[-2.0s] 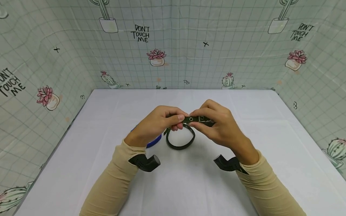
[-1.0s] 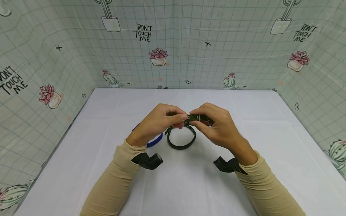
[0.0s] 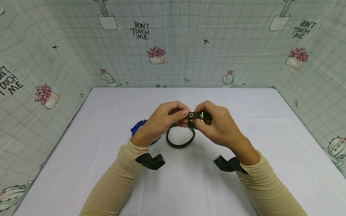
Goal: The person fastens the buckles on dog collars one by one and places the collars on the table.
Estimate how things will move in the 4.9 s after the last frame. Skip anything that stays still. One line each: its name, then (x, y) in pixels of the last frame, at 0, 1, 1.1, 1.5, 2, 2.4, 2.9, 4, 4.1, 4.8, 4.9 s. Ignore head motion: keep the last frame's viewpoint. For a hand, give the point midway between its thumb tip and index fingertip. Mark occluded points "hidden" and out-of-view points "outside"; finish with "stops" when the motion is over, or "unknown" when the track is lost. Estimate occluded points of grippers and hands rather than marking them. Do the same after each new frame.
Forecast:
dark green dog collar with metal eyelets: (194, 118) (192, 124) (192, 124) (191, 125) (190, 126) (188, 125) (185, 125) (195, 124) (195, 124) (187, 122) (187, 122)
left hand: (190, 113) (193, 112) (193, 111) (192, 110) (190, 108) (190, 106) (187, 109) (193, 113) (193, 112) (191, 108) (191, 108)
right hand: (198, 117) (194, 109) (194, 108) (195, 106) (195, 107) (198, 110) (198, 111) (205, 108) (205, 107) (200, 105) (201, 103)

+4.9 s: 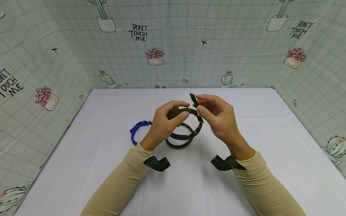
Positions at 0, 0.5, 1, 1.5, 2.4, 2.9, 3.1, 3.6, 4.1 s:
dark green dog collar with metal eyelets: (185, 122) (185, 124) (185, 125) (184, 123) (184, 123) (187, 127) (186, 127) (196, 126) (203, 128)
left hand: (189, 109) (190, 112) (191, 113) (190, 111) (187, 108) (184, 110) (183, 109) (187, 112) (186, 118)
right hand: (198, 104) (199, 106) (199, 110) (195, 109) (192, 112) (190, 113) (190, 113) (199, 112) (205, 114)

